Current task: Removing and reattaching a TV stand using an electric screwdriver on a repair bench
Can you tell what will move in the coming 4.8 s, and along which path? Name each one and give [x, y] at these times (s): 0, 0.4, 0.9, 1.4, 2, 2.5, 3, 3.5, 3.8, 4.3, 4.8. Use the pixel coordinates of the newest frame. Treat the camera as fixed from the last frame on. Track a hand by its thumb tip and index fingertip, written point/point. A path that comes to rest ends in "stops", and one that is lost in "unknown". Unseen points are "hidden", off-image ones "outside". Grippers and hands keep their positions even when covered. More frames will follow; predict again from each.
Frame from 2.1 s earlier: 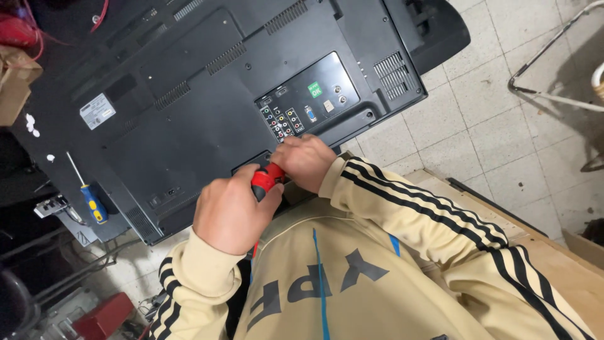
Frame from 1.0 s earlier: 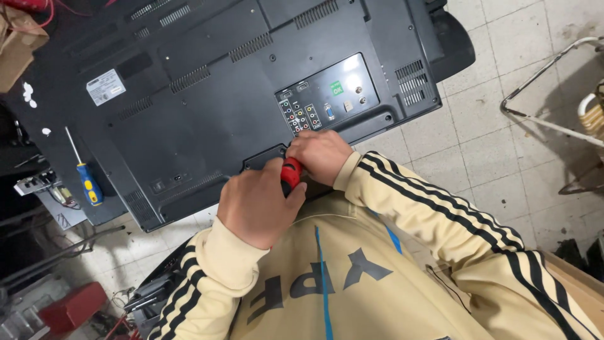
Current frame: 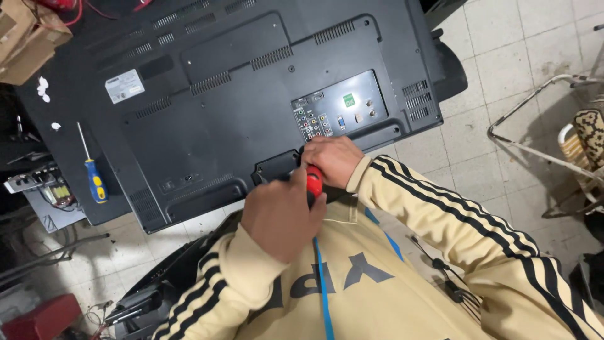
red electric screwdriver: [313, 183] [232, 157] [218, 144] [215, 152] [214, 150] [226, 148] [224, 149] [228, 149] [227, 149] [225, 147] [221, 149]
left hand: [325, 197]/[297, 183] [225, 158]/[231, 134] [215, 144]/[219, 125] [213, 151]/[218, 135] stops
right hand: [310, 172]/[312, 167] [301, 168]/[309, 165] [309, 170]/[314, 166] [312, 163]/[322, 167] [309, 164]/[319, 169] [307, 165]/[317, 170] [305, 165]/[319, 170] [303, 172]/[321, 180] [311, 164]/[326, 169] stops

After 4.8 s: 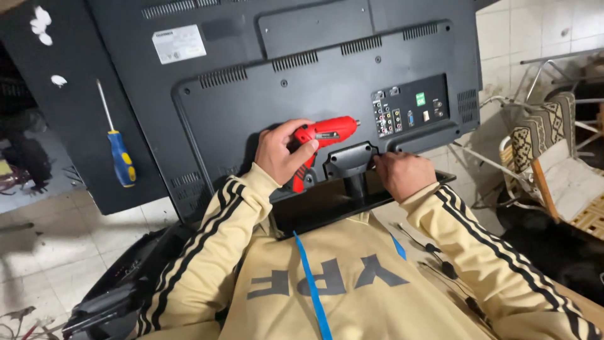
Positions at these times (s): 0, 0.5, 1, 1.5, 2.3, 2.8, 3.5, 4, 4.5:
red electric screwdriver: [319, 138] [321, 137] [321, 137] [340, 162] [394, 172] [299, 137] [275, 141] [279, 141] [280, 140]
metal screwdriver bit holder: hidden [422, 158] [471, 176] [460, 157] [471, 124] [457, 146] [375, 162] hidden hidden
left hand: [316, 142]/[314, 123] [315, 144]/[314, 125] [320, 140]/[322, 121] [336, 172]/[335, 148] [398, 185]/[388, 162] [298, 138]/[285, 128] [269, 146]/[266, 127] [276, 147]/[273, 126] [276, 147]/[273, 126]
right hand: [376, 160]/[389, 166] [421, 154]/[425, 160] [470, 186]/[461, 178] [468, 164]/[455, 160] [483, 134]/[464, 117] [464, 151]/[455, 142] [379, 170]/[381, 164] [378, 165]/[377, 164] [403, 146]/[404, 140]

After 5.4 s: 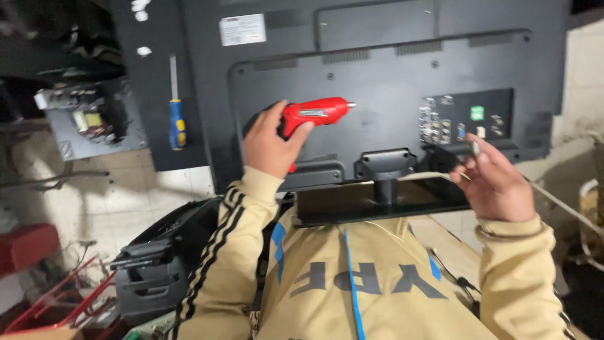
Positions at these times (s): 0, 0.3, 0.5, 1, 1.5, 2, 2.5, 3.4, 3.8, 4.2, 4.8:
red electric screwdriver: [310, 116] [307, 121] [318, 132] [405, 198] [394, 204] [392, 210] [397, 217] [432, 191] [449, 185] [444, 194] [440, 194]
metal screwdriver bit holder: [474, 148] [472, 152] [467, 162] [439, 161] [452, 170] [450, 179] [448, 193] hidden hidden hidden hidden
left hand: [308, 125]/[284, 101] [307, 134]/[289, 112] [328, 153]/[309, 121] [409, 219]/[394, 184] [400, 215]/[388, 193] [394, 217]/[386, 198] [405, 234]/[385, 199] [430, 209]/[433, 176] [447, 201]/[444, 168] [457, 204]/[435, 175] [459, 212]/[430, 171]
right hand: [481, 159]/[469, 139] [479, 162]/[467, 140] [470, 167]/[458, 148] [441, 168]/[431, 155] [447, 175]/[442, 172] [449, 183]/[441, 175] [464, 182]/[457, 207] [488, 173]/[485, 165] [490, 175]/[484, 169] [477, 179]/[472, 174] [401, 173]/[402, 176]

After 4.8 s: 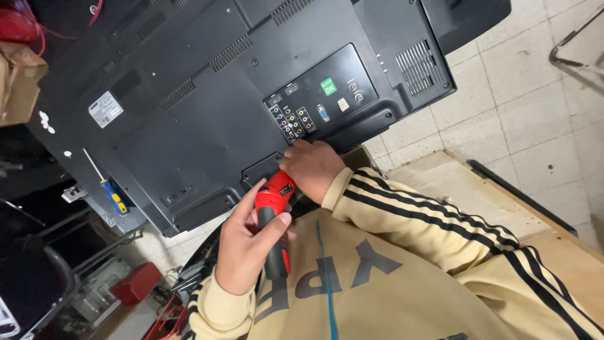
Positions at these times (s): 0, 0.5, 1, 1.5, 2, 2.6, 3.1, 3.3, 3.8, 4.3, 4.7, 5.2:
red electric screwdriver: [273, 206] [224, 215] [244, 221] [272, 206] [270, 197] [277, 192] stops
left hand: [288, 220]/[269, 181] [219, 234]/[229, 198] [246, 237]/[242, 194] [283, 230]/[269, 184] [280, 218]/[268, 175] [292, 206]/[255, 179] [280, 225]/[267, 173] [284, 218]/[266, 173] [289, 215]/[266, 185] stops
right hand: [290, 172]/[293, 175] [291, 161]/[281, 151] [304, 161]/[294, 149] [303, 161]/[292, 150] [303, 160]/[293, 151] [297, 176]/[286, 167] [301, 172]/[293, 171] [300, 171]/[292, 169] [298, 175]/[290, 167] [289, 170]/[291, 170] stops

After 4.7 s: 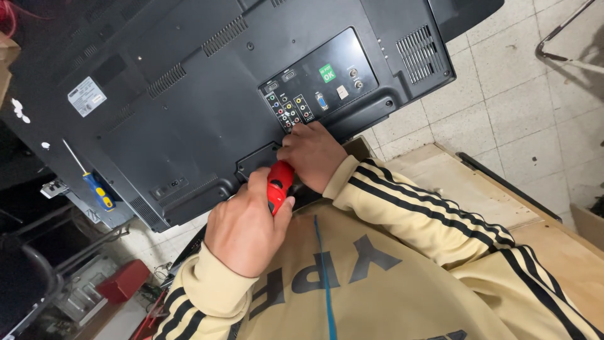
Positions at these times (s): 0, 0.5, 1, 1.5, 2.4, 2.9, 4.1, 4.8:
red electric screwdriver: [278, 186] [278, 185] [281, 184] [278, 188] [241, 205] [212, 217] [140, 181] [150, 173]
metal screwdriver bit holder: hidden hidden hidden hidden [276, 171] [243, 178] [164, 137] [178, 135]
left hand: [289, 204]/[266, 176] [288, 205]/[266, 177] [291, 206]/[268, 178] [289, 203]/[265, 175] [251, 223]/[232, 192] [221, 234]/[203, 204] [130, 180]/[142, 175] [143, 171]/[151, 164]
right hand: [290, 162]/[289, 162] [290, 158]/[287, 160] [291, 158]/[289, 162] [291, 161]/[292, 166] [298, 160]/[289, 161] [296, 159]/[298, 157] [306, 150]/[310, 150] [298, 157]/[302, 153]

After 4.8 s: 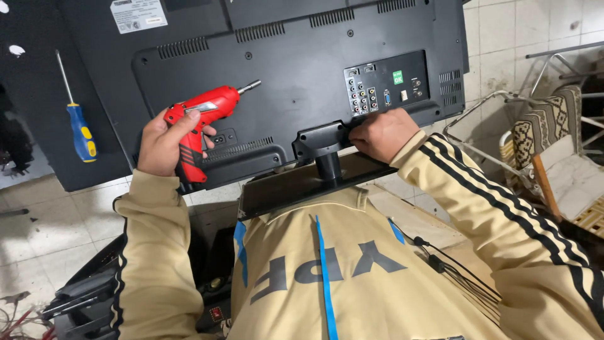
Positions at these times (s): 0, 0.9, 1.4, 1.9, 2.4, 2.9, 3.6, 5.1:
right hand: [355, 141]/[359, 139] [351, 144]/[358, 142] [355, 144]/[360, 139] [352, 143]/[358, 142] [349, 144]/[358, 142] [353, 144]/[359, 141] [354, 141]/[358, 144] [359, 131]/[364, 124]

